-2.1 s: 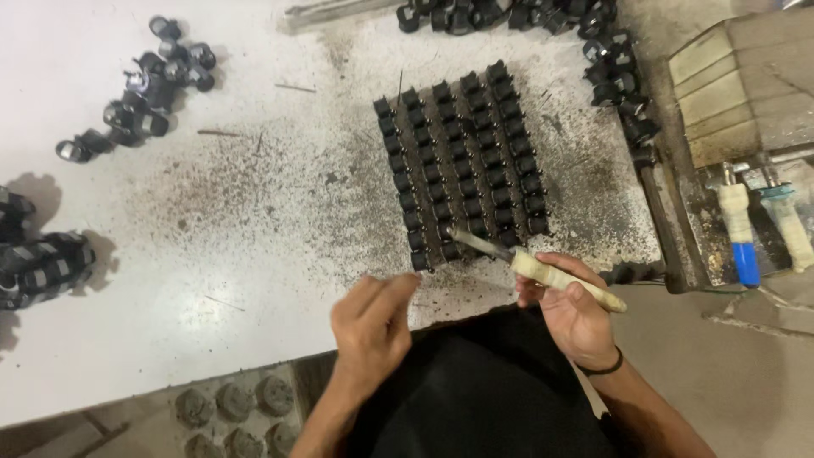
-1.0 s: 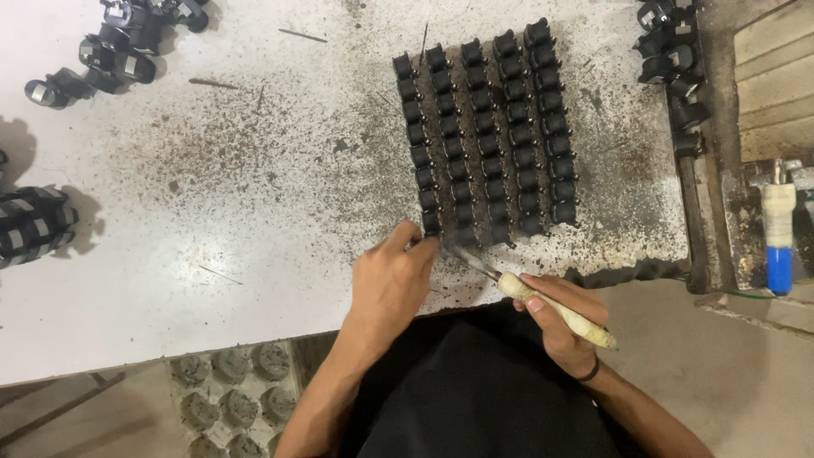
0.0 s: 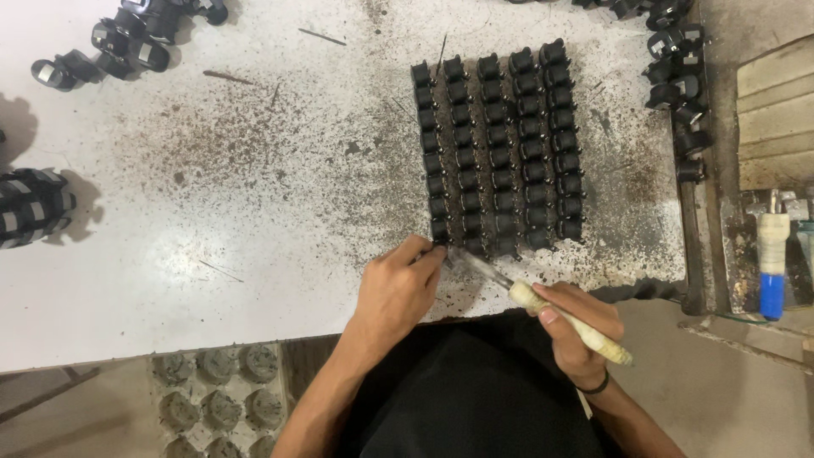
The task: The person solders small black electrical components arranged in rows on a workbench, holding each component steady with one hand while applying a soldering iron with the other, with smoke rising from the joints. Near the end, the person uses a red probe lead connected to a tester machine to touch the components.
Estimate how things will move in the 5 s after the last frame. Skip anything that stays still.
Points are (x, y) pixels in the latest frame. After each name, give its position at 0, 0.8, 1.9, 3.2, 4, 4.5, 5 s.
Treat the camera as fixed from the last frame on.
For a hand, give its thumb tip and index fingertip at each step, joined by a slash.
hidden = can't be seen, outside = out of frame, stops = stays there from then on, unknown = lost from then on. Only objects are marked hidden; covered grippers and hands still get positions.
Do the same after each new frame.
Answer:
soldering iron with cream taped handle: (534, 303) (538, 296) (542, 281) (541, 277) (543, 261) (546, 260) (536, 260)
left hand: (437, 262)/(440, 254) (421, 265)/(433, 245) (447, 248)/(456, 238) (435, 253)/(441, 246) (450, 236)/(458, 222) (451, 237)/(456, 225) (448, 230)/(454, 219)
right hand: (546, 308)/(536, 284) (561, 294)/(552, 275) (559, 284)/(549, 263) (559, 278)/(553, 262) (557, 265)/(548, 250) (561, 264)/(553, 247) (550, 263)/(541, 246)

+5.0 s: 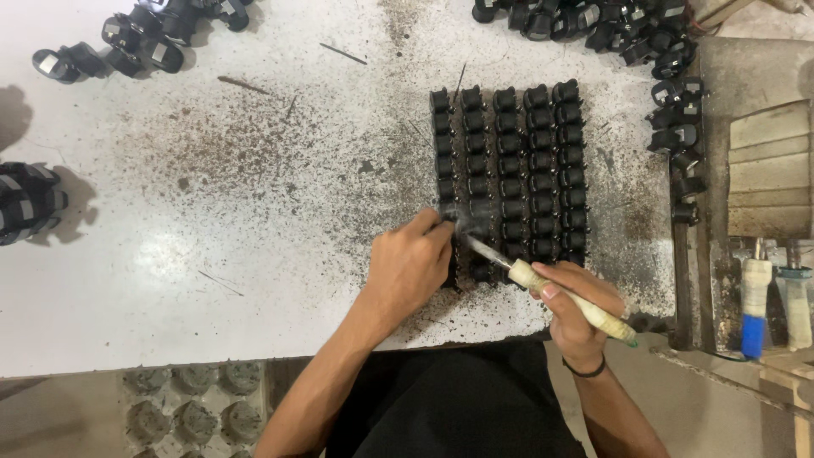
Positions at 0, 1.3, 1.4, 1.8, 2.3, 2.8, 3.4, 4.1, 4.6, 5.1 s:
soldering iron with cream taped handle: (535, 280) (533, 259) (532, 259) (542, 254) (533, 260) (536, 240) (530, 233) (534, 232) (557, 218) (524, 214)
thin solder wire: hidden hidden hidden hidden hidden (352, 346) (366, 328) (369, 326) (367, 330) (358, 320)
left hand: (441, 239)/(448, 228) (435, 220)/(443, 213) (434, 226)/(442, 218) (437, 223)/(447, 213) (433, 217)/(444, 206) (425, 187)/(446, 162) (433, 198)/(447, 187) (439, 199)/(446, 190) (443, 186)/(450, 188) (425, 180)/(440, 169)
right hand: (551, 285)/(542, 265) (548, 261)/(538, 244) (549, 262)/(538, 245) (553, 260)/(544, 242) (546, 262)/(537, 244) (549, 243)/(541, 226) (546, 235)/(535, 220) (548, 235)/(539, 220) (572, 220)/(562, 203) (537, 217)/(530, 201)

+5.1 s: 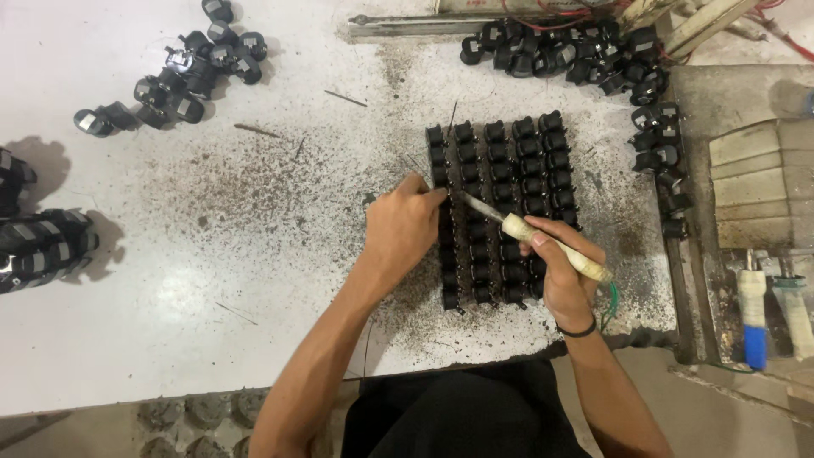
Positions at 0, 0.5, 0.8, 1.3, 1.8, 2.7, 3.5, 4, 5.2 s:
soldering iron with cream taped handle: (527, 233) (527, 233) (535, 230) (529, 231) (523, 205) (521, 207) (538, 190) (516, 187) (515, 183)
thin solder wire: (368, 343) (371, 347) (375, 345) (376, 345) (360, 330) (370, 344) (369, 344) (366, 335) (377, 330)
left hand: (428, 204)/(442, 193) (439, 201)/(445, 195) (440, 201)/(447, 194) (439, 198)/(442, 193) (420, 127)/(433, 109) (436, 180)/(436, 178) (431, 170)/(434, 171) (418, 160)/(433, 148) (430, 148)/(438, 144)
right hand: (539, 236)/(531, 220) (540, 232)/(530, 218) (550, 229)/(540, 215) (546, 230)/(534, 216) (536, 206)/(527, 194) (540, 206)/(529, 194) (553, 190)/(540, 180) (528, 188)/(520, 175) (530, 180)/(521, 167)

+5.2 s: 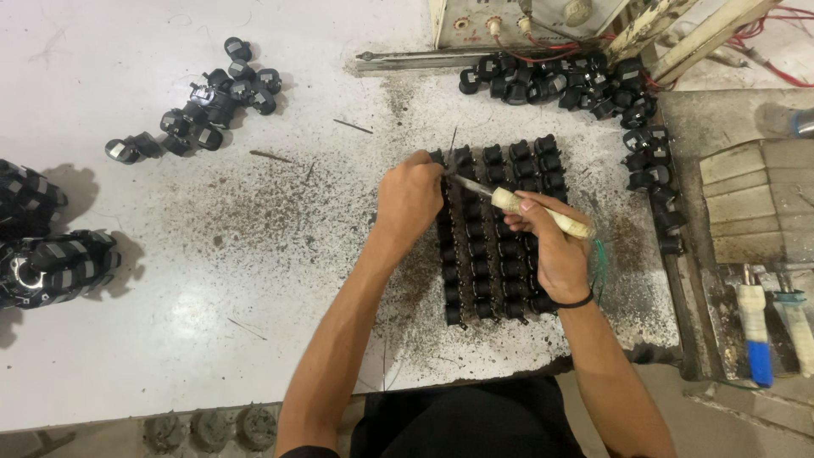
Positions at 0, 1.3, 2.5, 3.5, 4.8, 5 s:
soldering iron with cream taped handle: (516, 205) (515, 179) (512, 175) (524, 177) (527, 184) (524, 185)
thin solder wire: (384, 350) (391, 343) (388, 327) (375, 341) (381, 353) (380, 351)
left hand: (434, 173)/(441, 169) (441, 146)/(445, 151) (431, 156)/(435, 154) (437, 137)/(452, 125) (445, 157)/(451, 159) (447, 157)/(449, 157)
right hand: (531, 202)/(522, 190) (523, 176)/(514, 164) (519, 169)/(509, 159) (528, 169)/(521, 156) (537, 183)/(528, 173) (535, 183)/(527, 172)

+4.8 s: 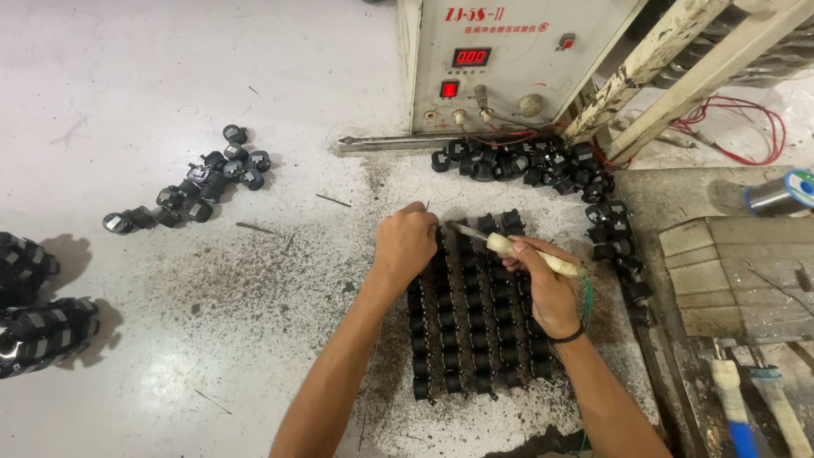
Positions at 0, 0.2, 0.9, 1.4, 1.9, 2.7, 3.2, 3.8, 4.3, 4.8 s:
soldering iron with cream taped handle: (510, 248) (507, 249) (506, 260) (518, 257) (509, 260) (511, 274) (520, 277) (518, 276) (524, 294) (521, 294)
thin solder wire: (364, 422) (363, 420) (357, 421) (362, 424) (358, 427) (356, 424) (359, 428) (360, 427) (356, 436) (359, 439)
left hand: (430, 223)/(436, 224) (433, 222)/(434, 222) (430, 237)/(435, 235) (435, 242)/(435, 244) (432, 235)/(435, 234) (432, 255)/(436, 250) (436, 256)/(436, 259) (434, 254)/(438, 251) (427, 265)/(432, 258) (440, 272)/(437, 273)
right hand: (519, 247)/(511, 237) (517, 247)/(509, 237) (515, 258)/(509, 246) (525, 258)/(517, 247) (518, 259)/(511, 247) (522, 272)/(514, 261) (529, 274)/(520, 262) (525, 277)/(518, 265) (539, 288)/(530, 277) (532, 290)/(521, 280)

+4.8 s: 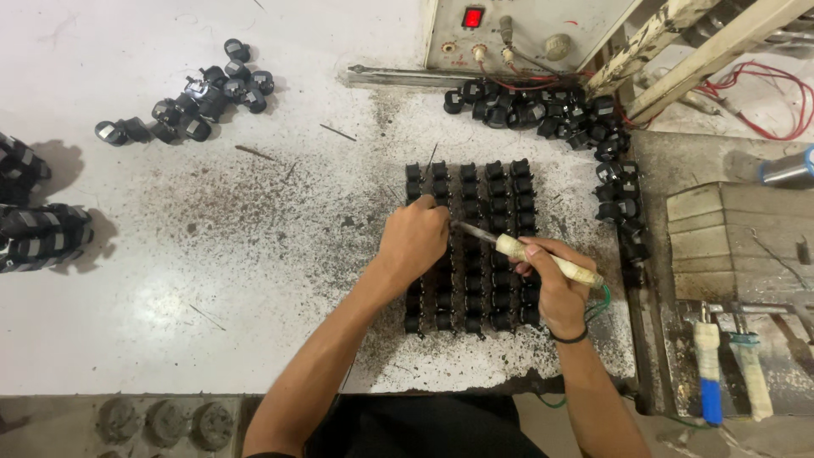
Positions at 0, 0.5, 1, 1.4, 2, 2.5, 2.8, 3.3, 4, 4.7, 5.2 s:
soldering iron with cream taped handle: (521, 252) (523, 256) (525, 254) (523, 255) (527, 274) (532, 275) (537, 274) (545, 267) (534, 298) stops
thin solder wire: (348, 374) (358, 369) (356, 368) (357, 366) (359, 370) stops
left hand: (442, 223)/(439, 225) (439, 226)/(445, 222) (439, 224)/(442, 223) (440, 220)/(438, 219) (442, 243)/(450, 238) (446, 240)/(453, 239) (448, 244)/(451, 243) (454, 234)/(451, 232) (447, 262)/(451, 259) (448, 262)/(456, 255) (454, 254)/(452, 251)
right hand: (533, 249)/(523, 239) (536, 252)/(528, 242) (537, 252)/(530, 241) (541, 251)/(535, 241) (540, 272)/(531, 261) (547, 274)/(538, 264) (546, 274)/(541, 263) (556, 268)/(551, 255) (549, 298)/(540, 286) (548, 299)/(541, 286) (556, 297)/(548, 283)

